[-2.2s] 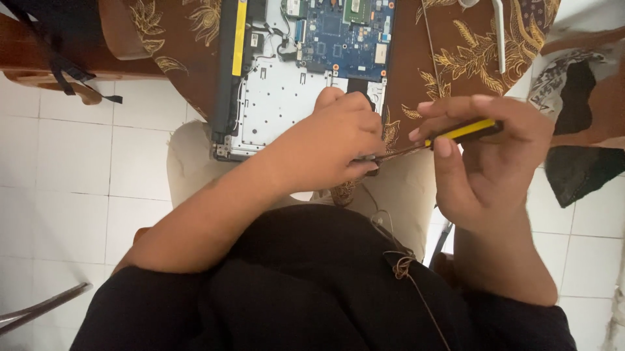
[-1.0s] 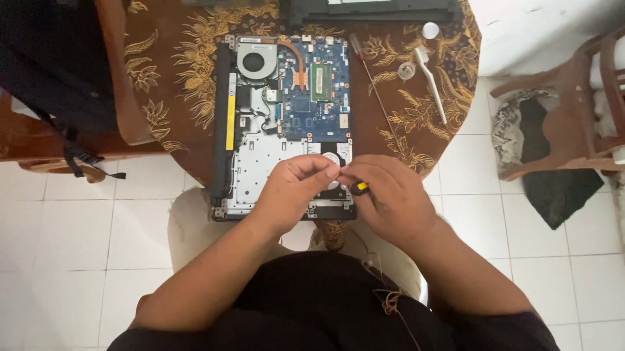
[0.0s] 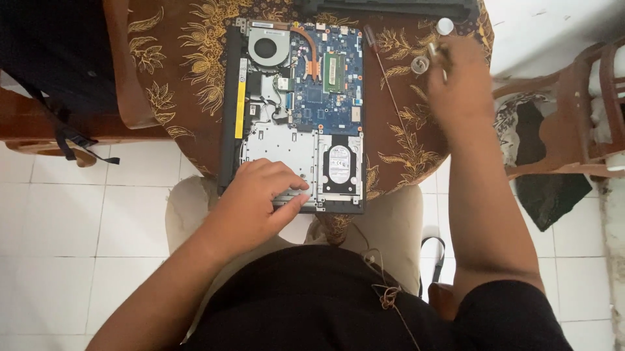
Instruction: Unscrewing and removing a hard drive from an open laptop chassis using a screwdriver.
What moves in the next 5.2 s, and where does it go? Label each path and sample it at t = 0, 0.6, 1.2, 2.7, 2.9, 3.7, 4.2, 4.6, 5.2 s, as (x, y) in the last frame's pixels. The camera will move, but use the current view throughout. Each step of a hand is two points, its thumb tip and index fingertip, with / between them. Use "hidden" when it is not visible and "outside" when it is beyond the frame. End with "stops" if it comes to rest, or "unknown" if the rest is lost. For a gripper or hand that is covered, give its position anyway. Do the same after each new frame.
black and yellow screwdriver: hidden (355, 194) (355, 196) (340, 212) (340, 208) (334, 203) (345, 200) stops
left hand: (305, 197)/(307, 192) (311, 211)/(312, 206) (314, 209)/(315, 206) (329, 209)/(323, 213) (339, 200)/(329, 207) (342, 207)/(333, 207) (348, 204)/(323, 203) (338, 206)/(332, 202) (337, 203)/(332, 202)
right hand: (439, 57)/(439, 51) (365, 204)/(384, 189) (362, 204)/(372, 183) (352, 228)/(342, 211) (359, 235)/(336, 188) (366, 226)/(340, 187) (359, 204)/(370, 185) (368, 198)/(362, 186) (349, 202)/(368, 174)

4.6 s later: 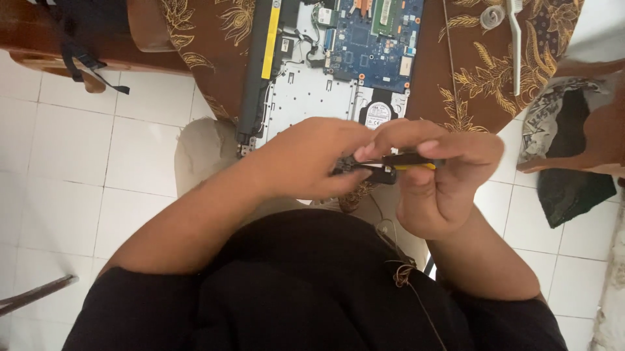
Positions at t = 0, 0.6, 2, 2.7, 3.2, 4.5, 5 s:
black and yellow screwdriver: (393, 161) (396, 162) (412, 182) hidden hidden hidden (406, 166)
left hand: (368, 171)/(362, 167) (366, 168)/(361, 166) (359, 155)/(347, 152) (376, 108)/(378, 119) (368, 132)/(376, 103) (364, 152)/(350, 111) (365, 158)/(350, 113)
right hand: (422, 167)/(419, 151) (395, 169)/(432, 137) (434, 213)/(455, 186) (376, 125)/(379, 116) (494, 21)/(494, 16) (371, 175)/(401, 123) (371, 175)/(401, 120)

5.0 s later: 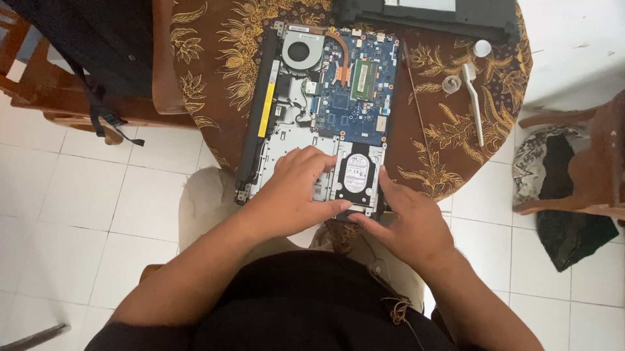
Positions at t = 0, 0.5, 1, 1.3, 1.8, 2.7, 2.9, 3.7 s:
black and yellow screwdriver: (388, 210) (384, 207) (388, 208) (395, 207) (415, 223) (388, 190) (378, 190) (400, 204)
hard drive in metal caddy: (356, 175) (356, 176) (361, 179) (367, 178) (377, 185) (363, 182) (347, 188) (327, 179)
left hand: (346, 204)/(334, 164) (337, 220)/(334, 170) (335, 217)/(336, 175) (340, 219)/(342, 170) (353, 196)/(357, 169) (362, 197)/(369, 136) (340, 200)/(360, 136) (306, 177)/(304, 179)
right hand: (357, 218)/(381, 170) (352, 215)/(374, 173) (361, 214)/(385, 177) (365, 215)/(389, 173) (385, 225)/(406, 168) (346, 224)/(386, 134) (341, 223)/(364, 134) (351, 196)/(415, 143)

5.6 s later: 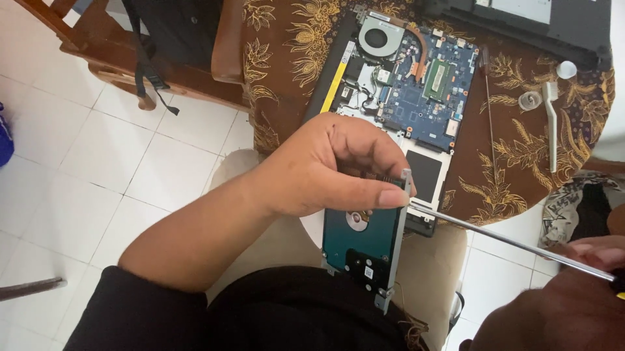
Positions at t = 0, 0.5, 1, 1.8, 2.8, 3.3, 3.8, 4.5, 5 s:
black and yellow screwdriver: (557, 257) (553, 253) (515, 201) (491, 166) (479, 163) (482, 160) (480, 160) (480, 159) (495, 151)
hard drive in metal caddy: (361, 234) (358, 230) (346, 193) (350, 177) (358, 183) (357, 180) (357, 178) (358, 174) (369, 173)
left hand: (399, 199)/(404, 188) (396, 199)/(402, 188) (386, 170)/(379, 171) (385, 133)/(376, 136) (393, 142)/(384, 143) (389, 138)/(382, 140) (386, 134)/(379, 135) (386, 127)/(380, 130) (390, 128)/(400, 113)
right hand: (594, 243)/(595, 248) (608, 251)/(593, 263) (574, 226)/(574, 190) (529, 187)/(544, 167) (515, 174)/(521, 148) (520, 173)/(516, 151) (519, 164)/(523, 158) (514, 172)/(509, 151) (529, 166)/(525, 152)

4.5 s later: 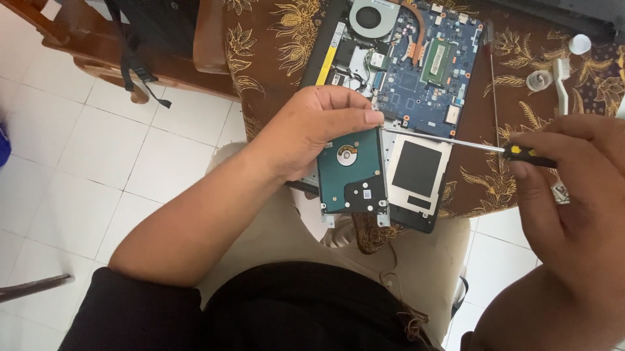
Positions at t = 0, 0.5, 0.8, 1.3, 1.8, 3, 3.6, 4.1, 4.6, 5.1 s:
black and yellow screwdriver: (484, 147) (501, 137) (493, 147) (487, 147) (489, 122) outside (584, 25) (585, 30) (540, 80) (509, 136)
hard drive in metal caddy: (352, 169) (362, 168) (361, 183) (354, 178) (357, 184) (351, 193) (332, 180) (331, 181) (343, 148) (359, 161)
small white cap: (580, 44) (580, 44) (580, 44) (580, 44) (580, 44) (580, 44) (579, 42) (582, 40) (551, 80) (527, 111)
left hand: (381, 117)/(374, 120) (383, 119)/(395, 100) (390, 132)/(403, 131) (383, 117)/(392, 129) (394, 131)/(393, 144) (369, 119)/(390, 137) (344, 104)/(365, 122) (342, 104)/(364, 120) (356, 106)/(362, 88) (366, 121)/(361, 76)
right hand: (523, 161)/(517, 137) (539, 155)/(535, 138) (523, 159)/(516, 156) (520, 159)/(509, 149) (481, 156)/(506, 135) (621, 45)/(616, 49) (582, 39)/(579, 40) (581, 44)/(582, 51) (544, 93)/(551, 94) (477, 135)/(463, 139)

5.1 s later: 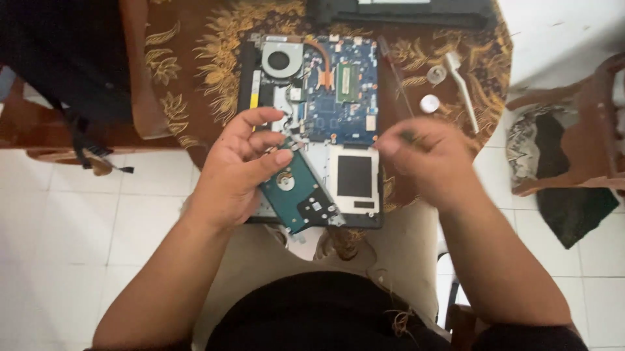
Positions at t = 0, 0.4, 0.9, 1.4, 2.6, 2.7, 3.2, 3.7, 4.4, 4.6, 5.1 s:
black and yellow screwdriver: (408, 135) (375, 163) (424, 165) (407, 195) (403, 190) (403, 190) (375, 170) (386, 170) (384, 170) (384, 165) (387, 171)
hard drive in metal caddy: (293, 188) (311, 167) (273, 142) (274, 146) (269, 142) (270, 142) (252, 130) (263, 134) (255, 133) (256, 131) (261, 133)
left hand: (287, 155)/(275, 117) (286, 181)/(276, 115) (295, 180)/(281, 128) (294, 189)/(280, 123) (292, 182)/(273, 119) (292, 182)/(274, 119) (283, 164)/(243, 108) (290, 170)/(254, 110) (284, 168)/(246, 107) stops
right hand: (383, 141)/(378, 145) (336, 171)/(346, 177) (450, 177)/(456, 157) (449, 215)/(447, 181) (443, 208)/(442, 184) (442, 206)/(438, 184) (414, 174)/(415, 176) (418, 162)/(419, 170) (419, 161)/(419, 167) (414, 164)/(414, 156) (425, 160)/(418, 164)

